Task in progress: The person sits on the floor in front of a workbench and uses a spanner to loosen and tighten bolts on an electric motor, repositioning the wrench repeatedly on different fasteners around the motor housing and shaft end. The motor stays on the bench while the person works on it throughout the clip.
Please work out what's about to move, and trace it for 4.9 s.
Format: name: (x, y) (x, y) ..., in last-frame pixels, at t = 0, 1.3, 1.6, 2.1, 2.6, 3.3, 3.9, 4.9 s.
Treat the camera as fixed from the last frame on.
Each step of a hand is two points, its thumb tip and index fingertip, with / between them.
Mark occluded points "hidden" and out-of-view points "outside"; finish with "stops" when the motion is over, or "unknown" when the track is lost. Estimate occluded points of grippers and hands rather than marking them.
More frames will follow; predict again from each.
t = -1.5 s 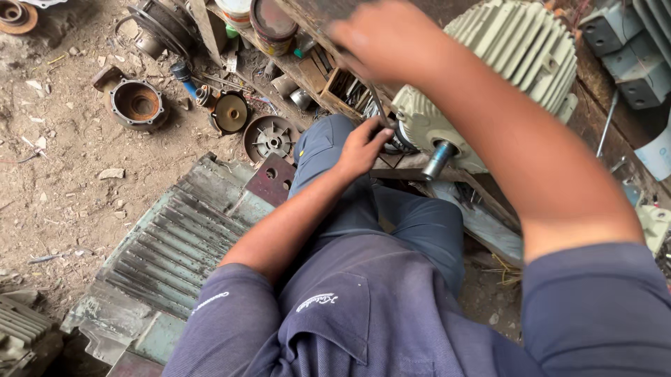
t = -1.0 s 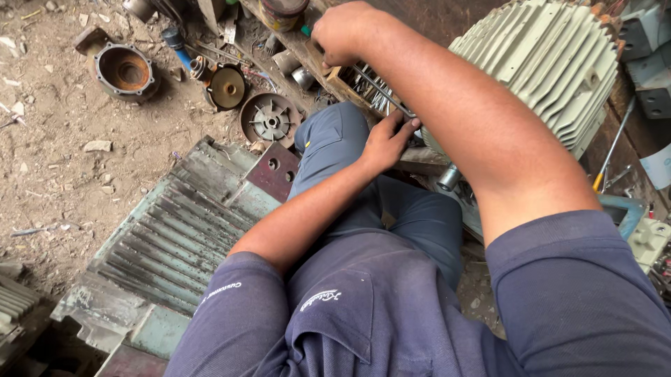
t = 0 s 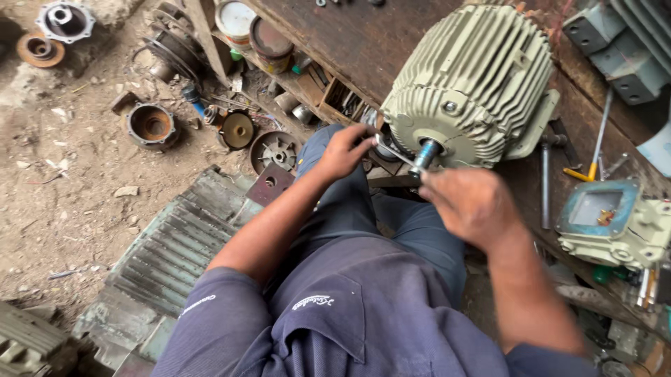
long steel spanner: (404, 158) (362, 101) (430, 128) (409, 154) (354, 102) (370, 97) (416, 153) (359, 105)
left hand: (376, 141)/(376, 135) (394, 130)/(390, 132) (388, 127)/(380, 128) (374, 132)/(373, 125) (390, 133)/(384, 137) (393, 131)/(389, 130) (383, 131)/(381, 122) (401, 131)/(398, 131)
right hand: (424, 189)/(426, 178) (308, 78)/(310, 67) (454, 130)/(460, 123) (438, 182)/(438, 171) (312, 69)/(312, 67) (352, 66)/(357, 52) (448, 184)/(449, 174) (310, 84)/(313, 79)

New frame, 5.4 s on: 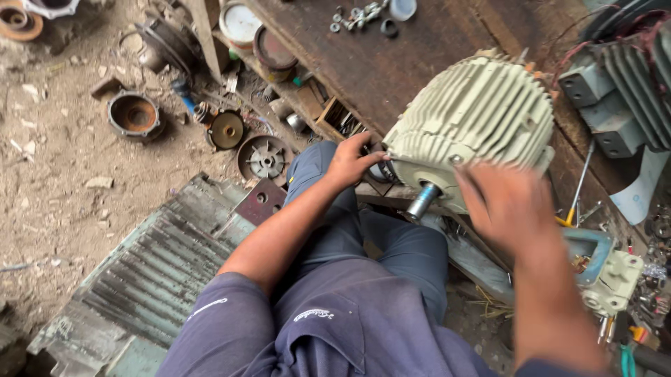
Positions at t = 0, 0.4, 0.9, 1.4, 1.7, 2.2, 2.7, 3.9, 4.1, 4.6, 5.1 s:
long steel spanner: (426, 164) (411, 177) (443, 135) (400, 115) (414, 145) (435, 185) (422, 181) (496, 171) (444, 195) (445, 227) (417, 124)
left hand: (385, 156)/(374, 146) (370, 149)/(367, 144) (425, 162)/(418, 155) (416, 155)/(420, 133) (407, 151)/(410, 136) (421, 145)/(423, 131) (420, 148)/(426, 133) (427, 152)/(415, 143) (424, 151)/(412, 142) (414, 177)/(413, 167) (410, 149)/(402, 147)
right hand: (453, 176)/(460, 171) (445, 213)/(452, 208) (445, 86)/(452, 65) (359, 65)/(362, 53) (356, 73)/(350, 63) (440, 227)/(448, 227) (415, 213)/(425, 207) (532, 186)/(552, 181) (453, 225)/(466, 226) (465, 257)/(474, 255) (417, 75)/(425, 46)

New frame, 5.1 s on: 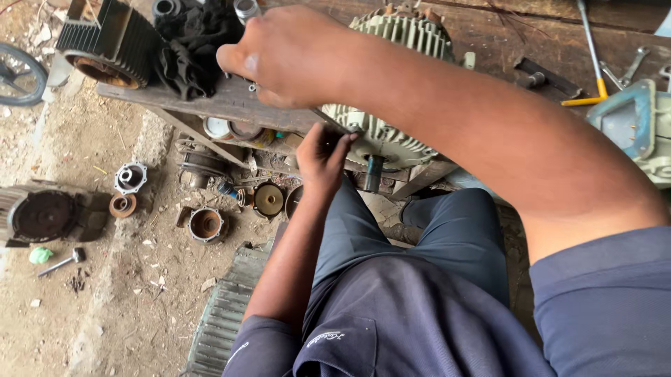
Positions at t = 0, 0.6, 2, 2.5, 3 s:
long steel spanner: (321, 114) hidden hidden (386, 119) (400, 153)
left hand: (349, 134)/(340, 136) (349, 131)/(341, 118) (349, 130)/(340, 132) (347, 137)/(340, 123) (345, 135)/(337, 122)
right hand: (270, 86)/(255, 65) (363, 103)/(356, 87) (267, 82)/(259, 76) (403, 118)/(410, 104) (446, 175)/(451, 167)

